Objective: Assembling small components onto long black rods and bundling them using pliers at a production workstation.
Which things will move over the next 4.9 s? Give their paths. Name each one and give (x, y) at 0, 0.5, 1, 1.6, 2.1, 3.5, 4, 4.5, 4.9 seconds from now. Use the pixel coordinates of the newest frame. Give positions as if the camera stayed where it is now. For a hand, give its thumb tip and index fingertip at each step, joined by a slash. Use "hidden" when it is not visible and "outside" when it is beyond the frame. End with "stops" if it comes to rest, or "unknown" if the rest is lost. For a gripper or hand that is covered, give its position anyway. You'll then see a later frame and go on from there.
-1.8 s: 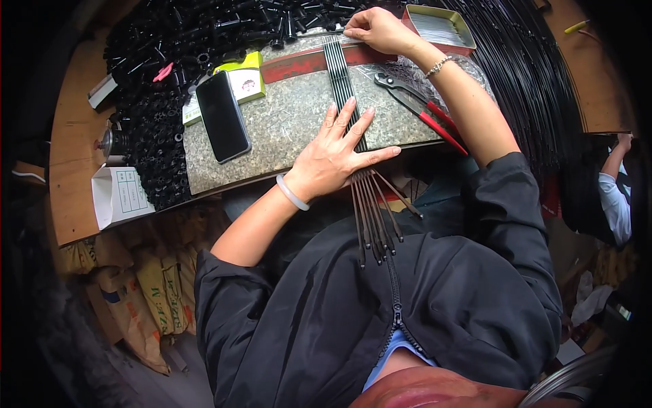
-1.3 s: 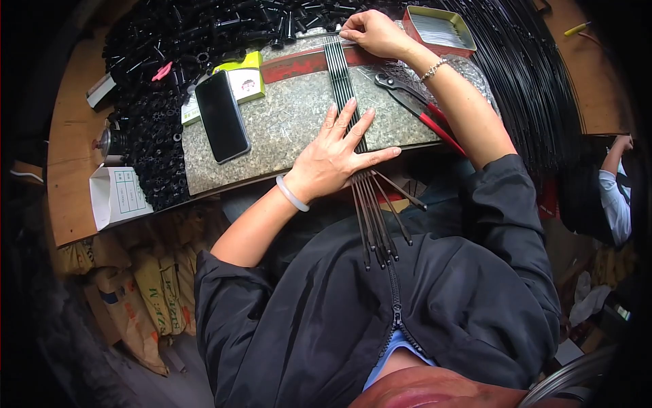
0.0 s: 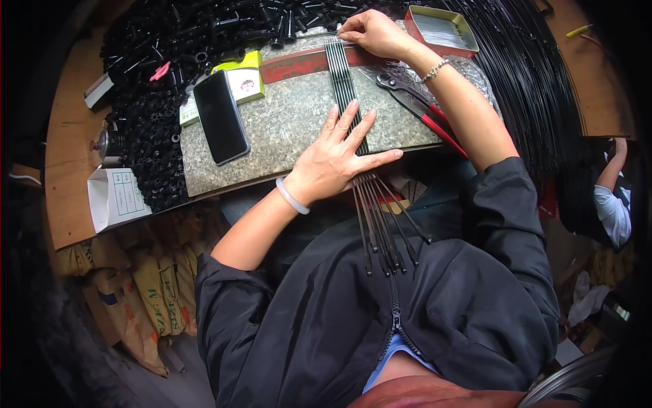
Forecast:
bundle of long black rods: (360, 167) (360, 168) (357, 168) (361, 143) (367, 155) (374, 164) (372, 165) (371, 159) (358, 128)
thin silver wire: hidden hidden hidden hidden hidden (433, 208) (430, 212) (428, 229) (408, 170)
right hand: (342, 36)/(343, 33) (343, 36)/(339, 33) (356, 7)/outside (431, 30)/(433, 26) (429, 29)/(432, 25) (452, 208)/(458, 204) (450, 221)/(452, 211) (431, 245)/(439, 226) (484, 281)/(502, 127)

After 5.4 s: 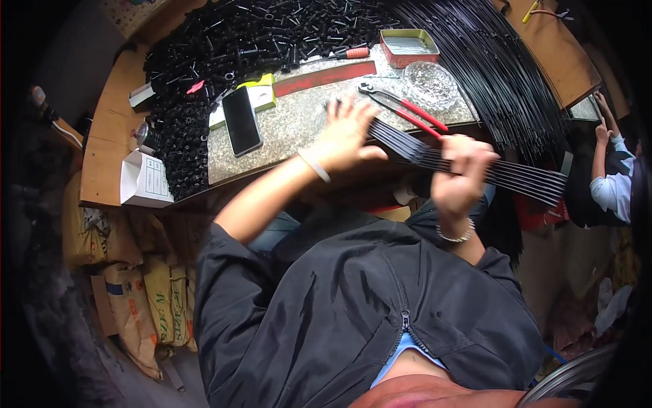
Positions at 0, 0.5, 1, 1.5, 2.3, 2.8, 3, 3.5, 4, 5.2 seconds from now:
bundle of long black rods: (443, 160) (250, 128) (379, 163) (390, 231) (390, 224) (391, 223) (390, 231) (379, 240) (382, 239) (384, 236)
thin silver wire: hidden hidden hidden hidden hidden hidden (393, 138) (370, 148) (375, 147) (380, 141)
thin silver wire: hidden hidden hidden (383, 143) (392, 140) (398, 138) (393, 145) (371, 156) (375, 154) (383, 148)
short black plastic hub: hidden hidden hidden hidden hidden hidden (312, 122) (329, 175) (343, 150) (355, 145)
black plastic runner sleeve: hidden hidden hidden hidden hidden hidden (301, 102) (310, 156) (320, 147) (317, 160)
left hand: (382, 158)/(376, 112) (353, 152)/(341, 142) (422, 114)/(374, 41) (406, 159)/(429, 136) (310, 30)/(300, 32) (295, 26)/(306, 32) (317, 95)/(326, 100) (320, 153)/(339, 150) (338, 142)/(352, 140) (346, 157)/(354, 142)
right hand: (489, 156)/(465, 163) (383, 219)/(393, 164) (360, 185)/(357, 188) (384, 156)/(369, 167) (392, 143)/(376, 164) (388, 147)/(368, 165) (387, 159)/(372, 167) (366, 179)/(361, 181) (370, 177)/(359, 180) (367, 175)/(353, 169)

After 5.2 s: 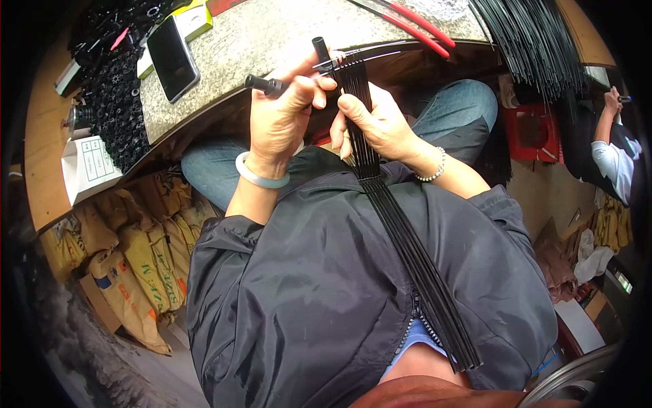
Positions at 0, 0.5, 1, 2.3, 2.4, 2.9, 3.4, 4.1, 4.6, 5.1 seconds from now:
thin silver wire: (362, 50) (360, 51) (360, 52) (346, 50) (344, 51) (347, 51) (341, 51) (340, 56) (339, 54) hidden
thin silver wire: (365, 59) (366, 58) (361, 59) (358, 56) (357, 57) (355, 56) (351, 56) (350, 61) stops
black plastic runner sleeve: (266, 85) (277, 81) (283, 74) (275, 77) (275, 79) (275, 74) (277, 73) (239, 79) (312, 23) (316, 22)
left hand: (309, 75)/(320, 52) (333, 78)/(334, 50) (332, 80)/(331, 67) (316, 73)/(322, 60) (314, 75)/(320, 60) (315, 76)/(320, 66) (316, 74)/(318, 60) (287, 65)/(263, 36) (288, 11)/(322, 13) (323, 30)/(345, 33)
right hand: (343, 98)/(322, 89) (357, 90)/(331, 101) (362, 81)/(335, 115) (355, 81)/(326, 106) (351, 83)/(326, 103) (354, 83)/(325, 110) (353, 76)/(335, 129) (356, 79)/(343, 127) (354, 82)/(340, 128) unknown

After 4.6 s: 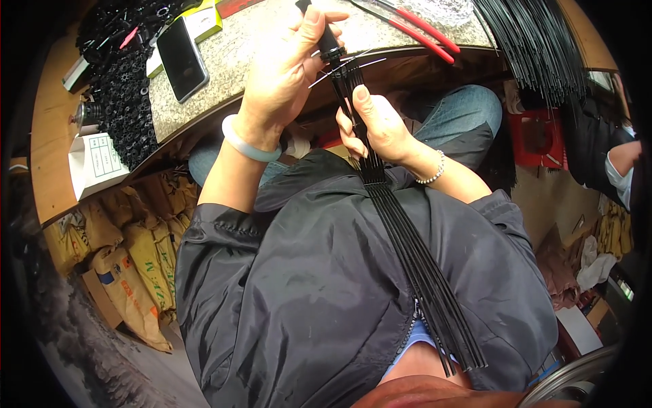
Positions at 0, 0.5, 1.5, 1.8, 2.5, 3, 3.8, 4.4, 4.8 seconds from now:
bundle of long black rods: (375, 184) (376, 183) (377, 182) (377, 181) (371, 122) (344, 64) (324, 82) (324, 81) (320, 85)
black plastic runner sleeve: (321, 29) (324, 28) (335, 37) (344, 38) (360, 36) outside (310, 2) (308, 4) (304, 7)
left hand: (298, 17)/(331, 19) (331, 36)/(352, 40) (359, 86)/(357, 49) (353, 84)/(355, 47) (324, 64)/(370, 63) (278, 24)/(322, 2) (321, 29)/(316, 13) (318, 30)/(313, 14) (312, 32)/(310, 12)

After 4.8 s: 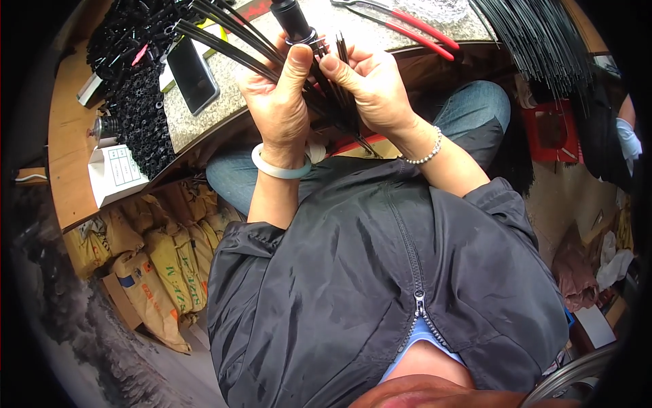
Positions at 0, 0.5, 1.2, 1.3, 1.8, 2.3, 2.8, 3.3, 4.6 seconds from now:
bundle of long black rods: (318, 94) (318, 93) (323, 94) (324, 94) (324, 91) (320, 91) (317, 89) (263, 75) (237, 89)
thin silver wire: hidden hidden hidden hidden hidden hidden hidden (281, 52) (251, 67)
black plastic runner sleeve: (293, 21) (294, 23) (298, 25) (293, 21) (289, 23) (288, 29) (289, 27) (237, 39) (207, 61)
red-handled pliers: (397, 20) (397, 20) (397, 20) (397, 20) (397, 20) (397, 20) (397, 20) (397, 20) (376, 15)
left hand: (303, 45)/(301, 25) (301, 46)/(302, 26) (306, 49)/(298, 27) (305, 50)/(299, 28) (308, 50)/(299, 27) (298, 57)/(301, 29) (281, 55)/(313, 24) (315, 42)/(320, 22) (273, 52)/(275, 26)
right hand: (325, 60)/(313, 55) (323, 59)/(309, 55) (324, 61)/(312, 61) (324, 59)/(312, 59) (324, 65)/(318, 61) (326, 55)/(318, 58) (317, 73)/(307, 61) (313, 127)/(325, 51) (403, 37)/(409, 28)

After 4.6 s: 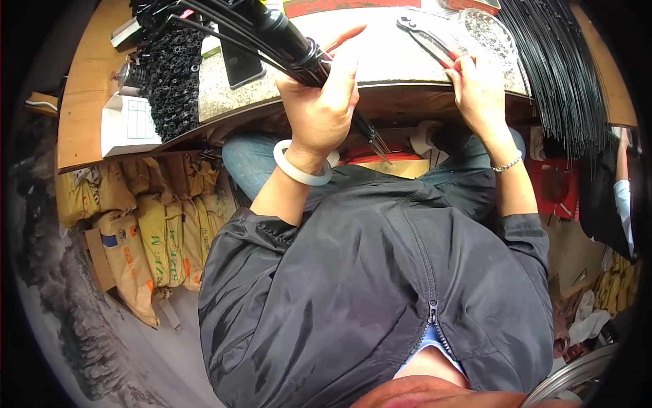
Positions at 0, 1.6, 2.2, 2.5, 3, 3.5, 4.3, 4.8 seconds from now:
bundle of long black rods: (304, 73) (320, 84) (318, 82) (321, 82) (329, 84) (315, 68) (305, 66) (323, 70)
thin silver wire: (324, 57) (350, 78) (350, 72) (354, 72) (364, 79) hidden hidden hidden
black plastic runner sleeve: (282, 36) (310, 46) (306, 40) (314, 40) (328, 43) (296, 35) (297, 28) (321, 26)
red-handled pliers: (433, 44) (421, 142) (421, 113) (416, 119) (431, 111) (470, 70) (442, 69) (439, 83)
left hand: (352, 51)/(357, 27) (372, 74)/(381, 48) (371, 76)/(379, 53) (375, 76)/(380, 52) (382, 78)/(387, 59) (371, 45)/(369, 24) (356, 43)/(360, 52) (362, 45)/(375, 41)
right hand: (451, 71)/(459, 65) (466, 200)/(442, 177) (457, 159)/(450, 129) (440, 165)/(426, 104) (463, 150)/(466, 151) (459, 121)/(457, 105) (475, 106)/(479, 80) (477, 121)/(489, 113)

